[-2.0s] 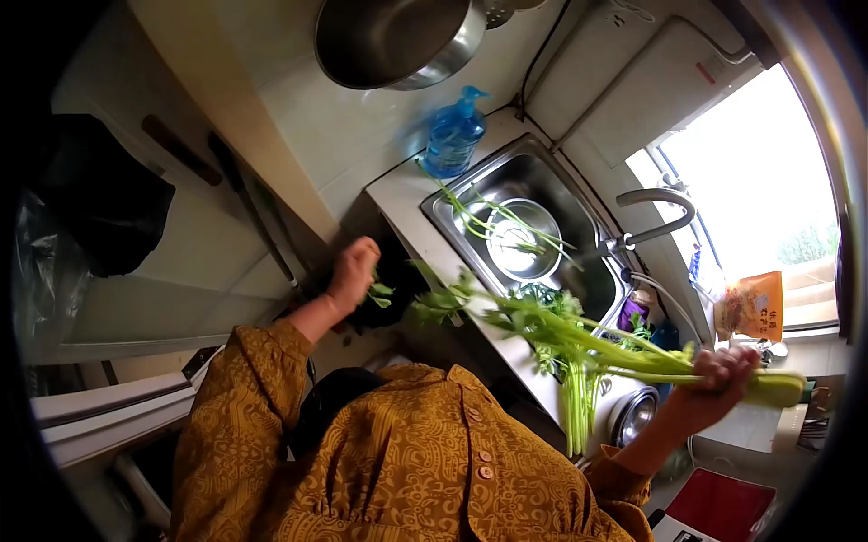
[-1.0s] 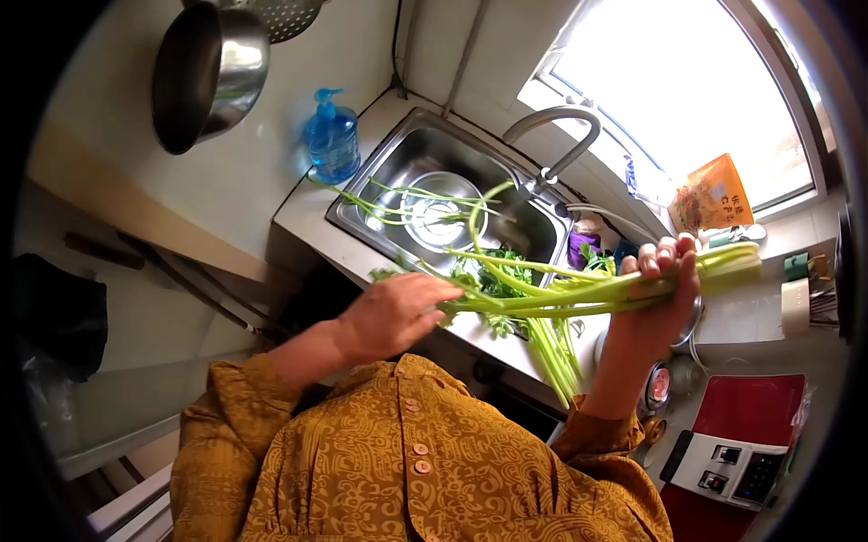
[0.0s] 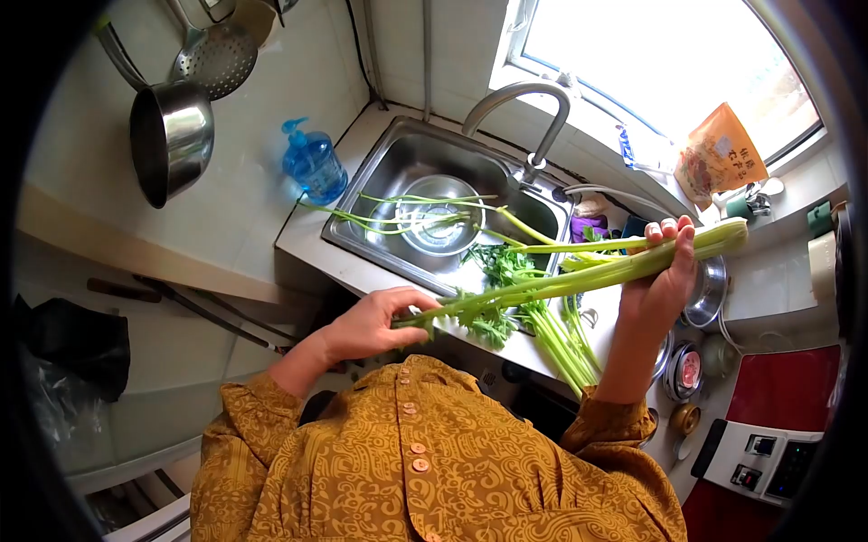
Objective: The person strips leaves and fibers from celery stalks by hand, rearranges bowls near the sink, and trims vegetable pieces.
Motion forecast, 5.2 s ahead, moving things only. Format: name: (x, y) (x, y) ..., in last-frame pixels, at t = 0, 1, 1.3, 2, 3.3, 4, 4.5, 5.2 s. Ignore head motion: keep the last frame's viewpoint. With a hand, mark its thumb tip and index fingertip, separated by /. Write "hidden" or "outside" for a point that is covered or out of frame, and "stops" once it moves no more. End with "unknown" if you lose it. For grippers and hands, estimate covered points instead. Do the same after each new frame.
celery bunch with thick pale base: (590, 276) (606, 288) (604, 298) (600, 307) (589, 303) (515, 255) (553, 278) (610, 299)
left hand: (429, 331)/(437, 311) (433, 308)/(437, 299) (433, 317)/(441, 306) (389, 278)/(393, 299) (361, 326)/(359, 318) (302, 324)/(282, 291) (438, 319)/(442, 284) (483, 334)/(489, 320)
right hand: (693, 232)/(681, 222) (685, 253)/(716, 255) (641, 262)/(699, 243) (707, 284)/(745, 270) (721, 263)/(755, 257) (663, 158)/(671, 148) (701, 229)/(688, 192) (725, 269)/(719, 227)

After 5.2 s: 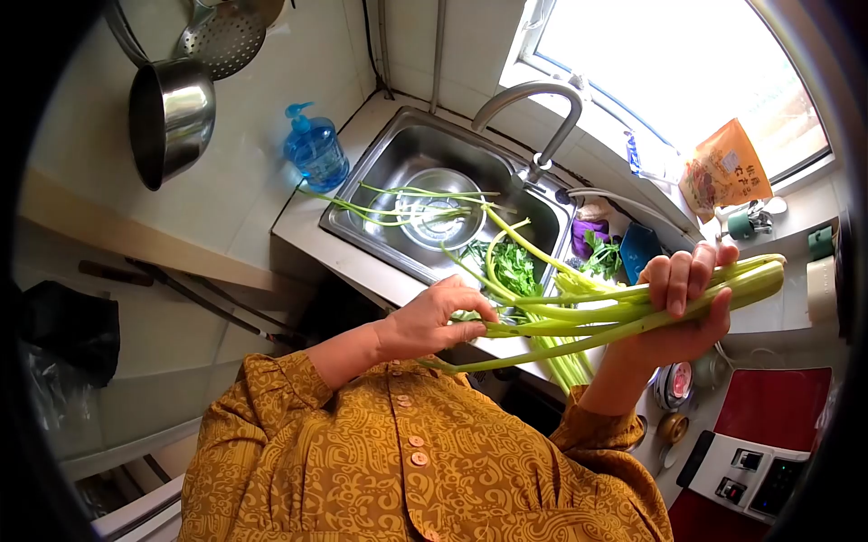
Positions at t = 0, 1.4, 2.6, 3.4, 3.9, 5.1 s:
celery bunch with thick pale base: (617, 312) (606, 341) (634, 342) (588, 340) (576, 349) (536, 343)
left hand: (483, 337)/(490, 323) (454, 328)/(461, 342) (426, 343)/(424, 341) (391, 344)/(392, 342) (368, 324)/(374, 333) (319, 305)/(318, 318)
right hand: (732, 291)/(731, 249) (736, 342)/(750, 284) (767, 347)/(782, 301) (750, 344)/(769, 286) (758, 363)/(775, 307) (745, 365)/(759, 309)

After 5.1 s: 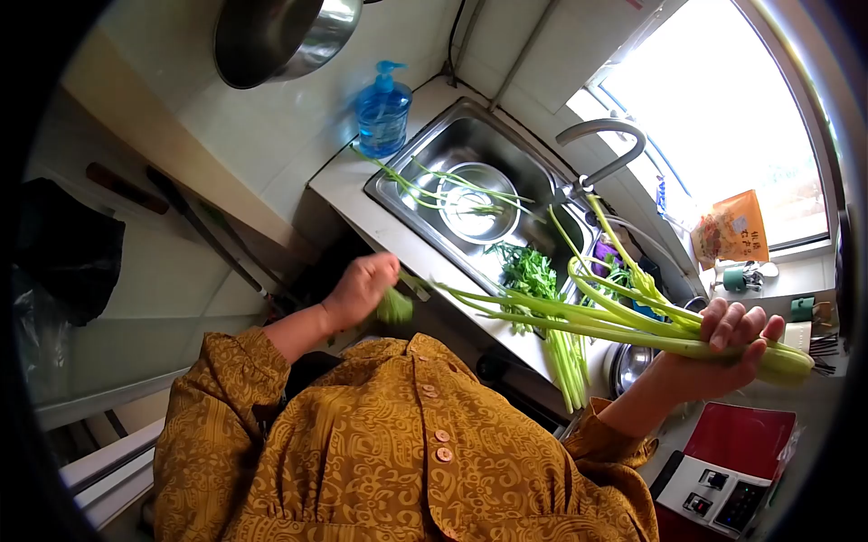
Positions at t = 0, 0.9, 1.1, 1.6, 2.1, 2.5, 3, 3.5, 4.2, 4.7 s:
celery bunch with thick pale base: (637, 329) (660, 303) (663, 315) (659, 327) (668, 336) (679, 349) (675, 358) (678, 361) (651, 323) (658, 323)
left hand: (394, 270)/(386, 284) (486, 316)/(506, 282) (527, 309)/(545, 268) (549, 349)/(561, 353) (530, 330)/(542, 326) (528, 315)/(522, 320) (528, 359)/(525, 360) (520, 354)/(518, 364) (438, 320)/(440, 316) (434, 317)/(443, 305)
right hand: (767, 347)/(774, 319) (782, 320)/(780, 298) (774, 324)/(772, 302) (761, 329)/(758, 314) (761, 333)/(761, 314) (771, 356)/(776, 327) (779, 353)/(781, 327) (793, 370)/(795, 347) (774, 339)/(775, 324) (780, 342)/(780, 326)

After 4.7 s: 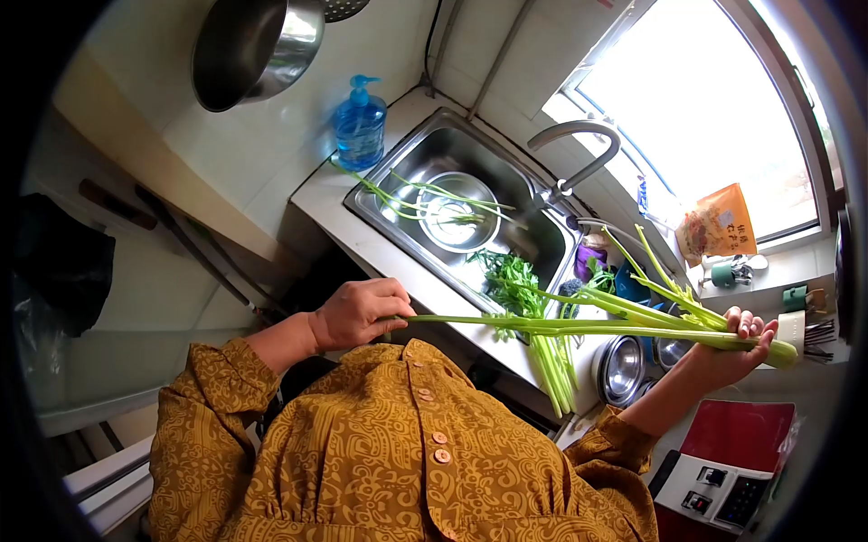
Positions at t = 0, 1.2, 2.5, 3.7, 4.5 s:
celery bunch with thick pale base: (637, 321) (643, 335) (643, 302) (517, 313) (541, 321)
left hand: (405, 323)/(414, 311) (422, 332)/(426, 342) (308, 271)/(312, 280) (546, 332)/(546, 308) (536, 336)/(542, 329)
right hand: (769, 331)/(769, 315) (771, 351)/(769, 340) (777, 317)/(772, 303) (481, 325)/(483, 286) (537, 506)/(539, 507)

